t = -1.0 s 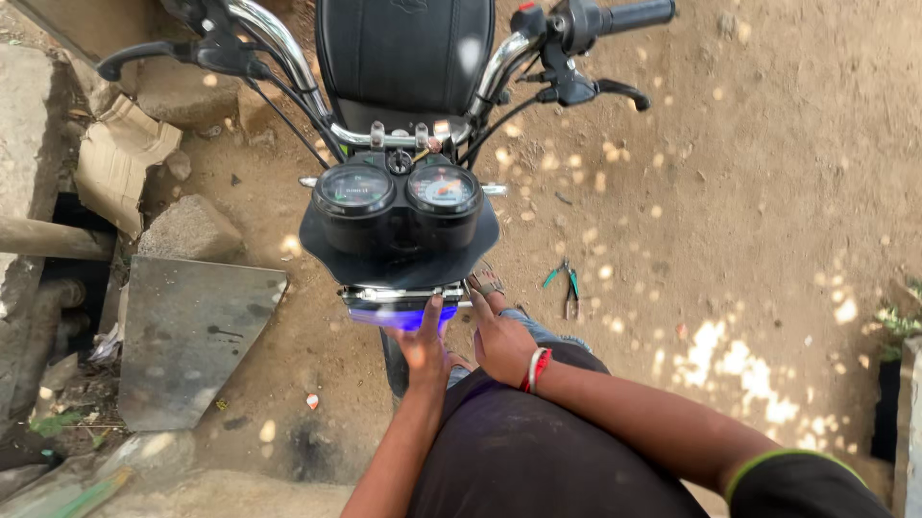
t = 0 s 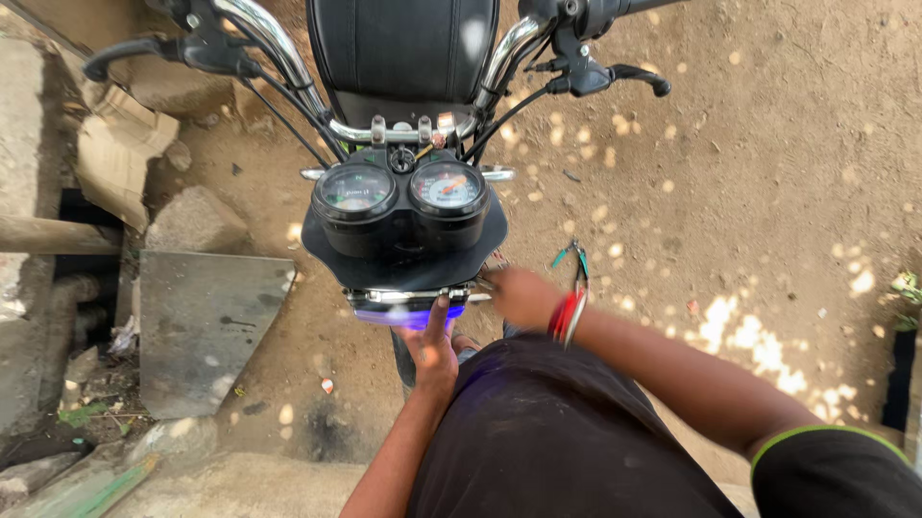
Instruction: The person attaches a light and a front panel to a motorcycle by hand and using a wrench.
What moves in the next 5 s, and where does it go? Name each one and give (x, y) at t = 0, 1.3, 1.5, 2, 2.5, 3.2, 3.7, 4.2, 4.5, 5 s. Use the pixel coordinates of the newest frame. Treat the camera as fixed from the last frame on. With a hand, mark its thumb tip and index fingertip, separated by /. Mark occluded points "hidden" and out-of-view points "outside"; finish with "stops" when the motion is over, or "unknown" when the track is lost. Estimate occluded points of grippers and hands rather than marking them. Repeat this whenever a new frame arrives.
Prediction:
left hand: (447, 301)/(393, 291) (451, 304)/(393, 289) (452, 303)/(395, 286) (450, 306)/(391, 293) (447, 306)/(390, 289) (404, 156)/(403, 130) (408, 155)/(386, 145) (445, 307)/(425, 304) (448, 309)/(426, 296) (451, 305)/(427, 305)
right hand: (495, 295)/(480, 280) (490, 312)/(494, 293) (499, 326)/(494, 293) (512, 268)/(496, 272) (486, 299)/(490, 287) (524, 290)/(502, 275) (504, 276)/(486, 275) (501, 274)/(506, 275) (498, 271)/(506, 266) (510, 342)/(503, 318)

